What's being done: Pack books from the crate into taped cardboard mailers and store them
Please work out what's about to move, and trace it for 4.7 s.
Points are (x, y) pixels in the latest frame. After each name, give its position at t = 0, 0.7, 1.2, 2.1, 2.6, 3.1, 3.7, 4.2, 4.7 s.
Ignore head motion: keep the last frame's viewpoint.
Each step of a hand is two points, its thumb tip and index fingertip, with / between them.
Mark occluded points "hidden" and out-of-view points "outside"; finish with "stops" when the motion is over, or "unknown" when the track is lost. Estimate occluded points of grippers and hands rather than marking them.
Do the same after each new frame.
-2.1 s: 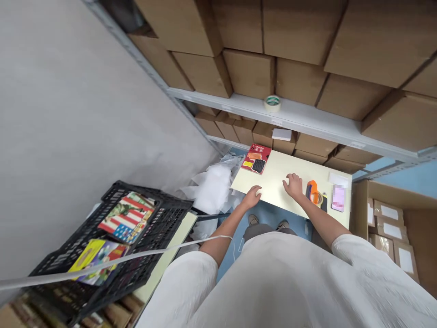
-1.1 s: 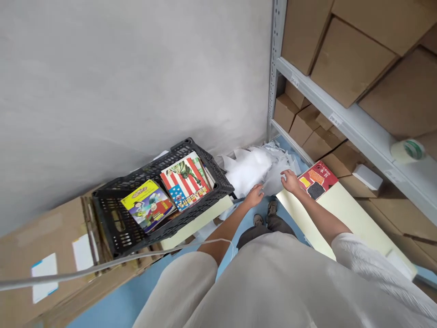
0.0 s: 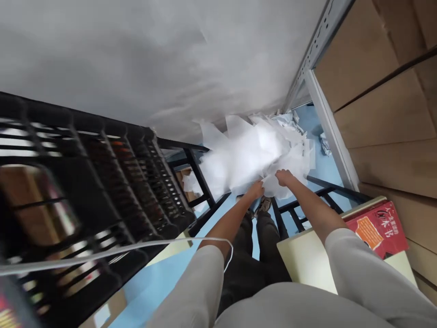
red book: (374, 230) (374, 230) (374, 230) (374, 230) (374, 230) (374, 230) (374, 230) (374, 230) (392, 261)
white foam wrapping sheet: (277, 178) (281, 182) (293, 202) (340, 301) (328, 286) (320, 284) (317, 277) (318, 280) (319, 281)
left hand: (265, 188)/(266, 184) (274, 175)/(278, 173) (288, 162)/(293, 142) (311, 285)/(337, 270) (304, 285)/(315, 271) (308, 288)/(313, 268) (306, 268)/(330, 259) (305, 268)/(338, 257) (305, 268)/(340, 258)
right hand: (278, 183)/(275, 180) (276, 183)/(275, 177) (311, 158)/(309, 155) outside outside/(370, 323) (330, 312)/(337, 290) (351, 266)/(351, 257) (344, 241)/(347, 248) unknown

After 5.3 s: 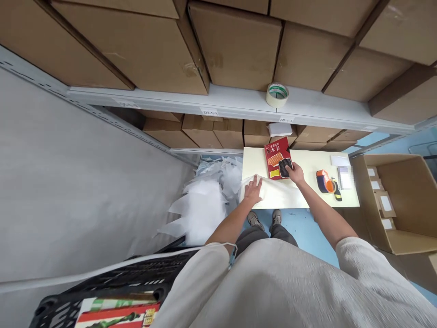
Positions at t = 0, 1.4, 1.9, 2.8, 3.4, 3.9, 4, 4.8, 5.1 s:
red book: (279, 159) (273, 182) stops
white foam wrapping sheet: (270, 191) (267, 185) (261, 185) (252, 185) (256, 185) (283, 184) (286, 185) (280, 183) (274, 182)
left hand: (262, 200)/(262, 178) (257, 183)/(256, 174) (247, 188)/(249, 179) (241, 194)/(245, 187) (252, 191)/(255, 180) (285, 197)/(289, 187) (285, 198)/(288, 189) (279, 188)/(280, 180) (268, 182)/(271, 176)
right hand: (286, 166)/(286, 165) (279, 190)/(281, 189) (275, 185)/(274, 179) (248, 168)/(244, 167) (261, 169)/(258, 166) (297, 186)/(299, 184) (296, 186)/(297, 186) (290, 182)/(291, 183) (274, 186)/(271, 184)

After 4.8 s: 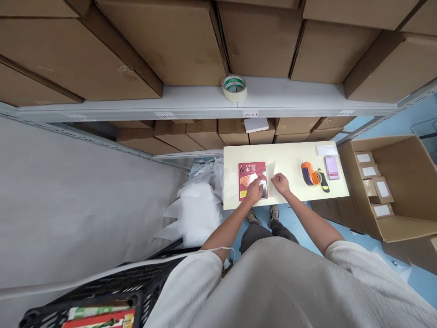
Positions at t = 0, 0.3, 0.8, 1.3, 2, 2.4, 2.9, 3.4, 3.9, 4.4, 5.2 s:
red book: (252, 180) (252, 180) (253, 181) (252, 181) (279, 174) (269, 173) (254, 176) (253, 177) (262, 174) (282, 171) (260, 178)
white foam wrapping sheet: (263, 180) (256, 181) (255, 181) (253, 182) (273, 177) (261, 177) (253, 178) (253, 178) (260, 176) (278, 174) (259, 180)
left hand: (262, 186)/(263, 178) (249, 181)/(253, 175) (249, 191)/(256, 180) (252, 190)/(257, 181) (284, 181)/(283, 175) (274, 178)/(269, 174) (245, 180)/(243, 175) (243, 184)/(238, 176) (256, 185)/(251, 176) (273, 181)/(273, 177) (251, 192)/(248, 182)
right hand: (272, 179)/(274, 179) (257, 184)/(254, 182) (266, 183)/(266, 180) (261, 181)/(264, 180) (286, 170)/(291, 173) (277, 166)/(273, 173) (268, 181)/(267, 180) (267, 181)/(267, 180) (272, 177)/(276, 177) (286, 174)/(293, 173) (271, 182)/(274, 176)

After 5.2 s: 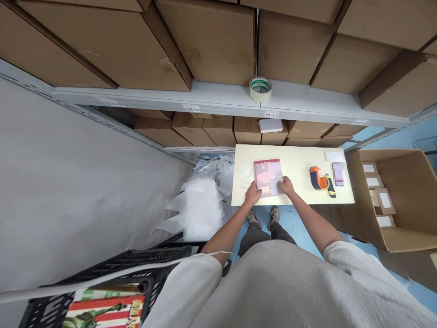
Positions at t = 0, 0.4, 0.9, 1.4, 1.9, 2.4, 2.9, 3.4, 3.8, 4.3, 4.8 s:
red book: (269, 178) (275, 174) (279, 174) stops
black and yellow utility knife: (330, 187) (330, 187) (330, 187) (329, 184) (328, 184) (329, 169) (282, 182) (257, 175) (255, 177) (258, 192) (260, 194)
left hand: (260, 190)/(257, 181) (269, 188)/(265, 177) (282, 186)/(281, 178) (306, 193)/(307, 186) (302, 195)/(304, 190) (295, 190)/(297, 185) (261, 192)/(264, 186) (243, 192)/(245, 186) (243, 195)/(245, 188) (241, 198)/(245, 191) (243, 199)/(245, 192)
right hand: (279, 182)/(281, 178) (285, 179)/(289, 175) (302, 181)/(301, 177) (329, 192)/(330, 189) (327, 191)/(328, 188) (328, 176)/(323, 172) (283, 184)/(281, 183) (259, 177)/(260, 178) (257, 179)/(258, 179) (261, 193)/(262, 194) (263, 194)/(266, 198)

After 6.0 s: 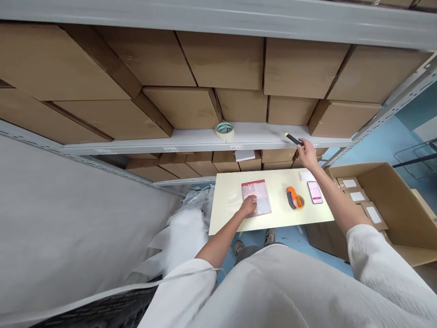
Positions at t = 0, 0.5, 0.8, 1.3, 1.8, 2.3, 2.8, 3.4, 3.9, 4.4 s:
red book: (256, 198) (256, 198) (256, 198) (256, 198) (247, 196) (230, 203) (230, 206) (231, 196) (230, 190) (228, 191)
white foam wrapping sheet: (254, 199) (254, 199) (254, 199) (255, 200) (247, 198) (231, 205) (231, 207) (231, 196) (231, 192) (228, 193)
black and yellow utility knife: (294, 139) (287, 133) (293, 133) stops
left hand: (255, 203)/(257, 197) (254, 203)/(256, 198) (253, 205)/(255, 199) (251, 209)/(252, 203) (246, 202)/(245, 203) (219, 206)/(219, 205) unknown
right hand: (298, 146)/(298, 141) (293, 137)/(290, 132) (281, 159)/(277, 156) (266, 198)/(269, 193) (253, 186)/(254, 193) (244, 205)/(245, 205) (240, 207)/(243, 207) (237, 198)/(242, 199) (237, 193)/(240, 193) unknown

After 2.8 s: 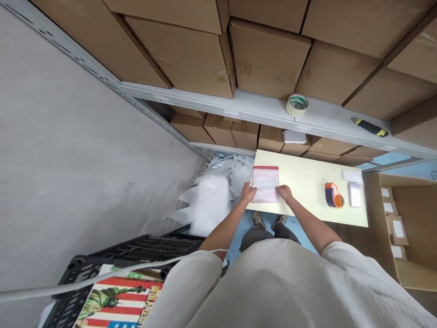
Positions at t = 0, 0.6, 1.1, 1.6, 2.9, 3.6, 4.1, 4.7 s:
red book: (266, 184) (267, 174) (267, 169) (267, 169) (273, 169) stops
white foam wrapping sheet: (266, 186) (267, 175) (267, 171) (267, 171) (273, 172) stops
right hand: (276, 188)/(278, 189) (275, 179)/(280, 181) (274, 174)/(277, 174) unknown

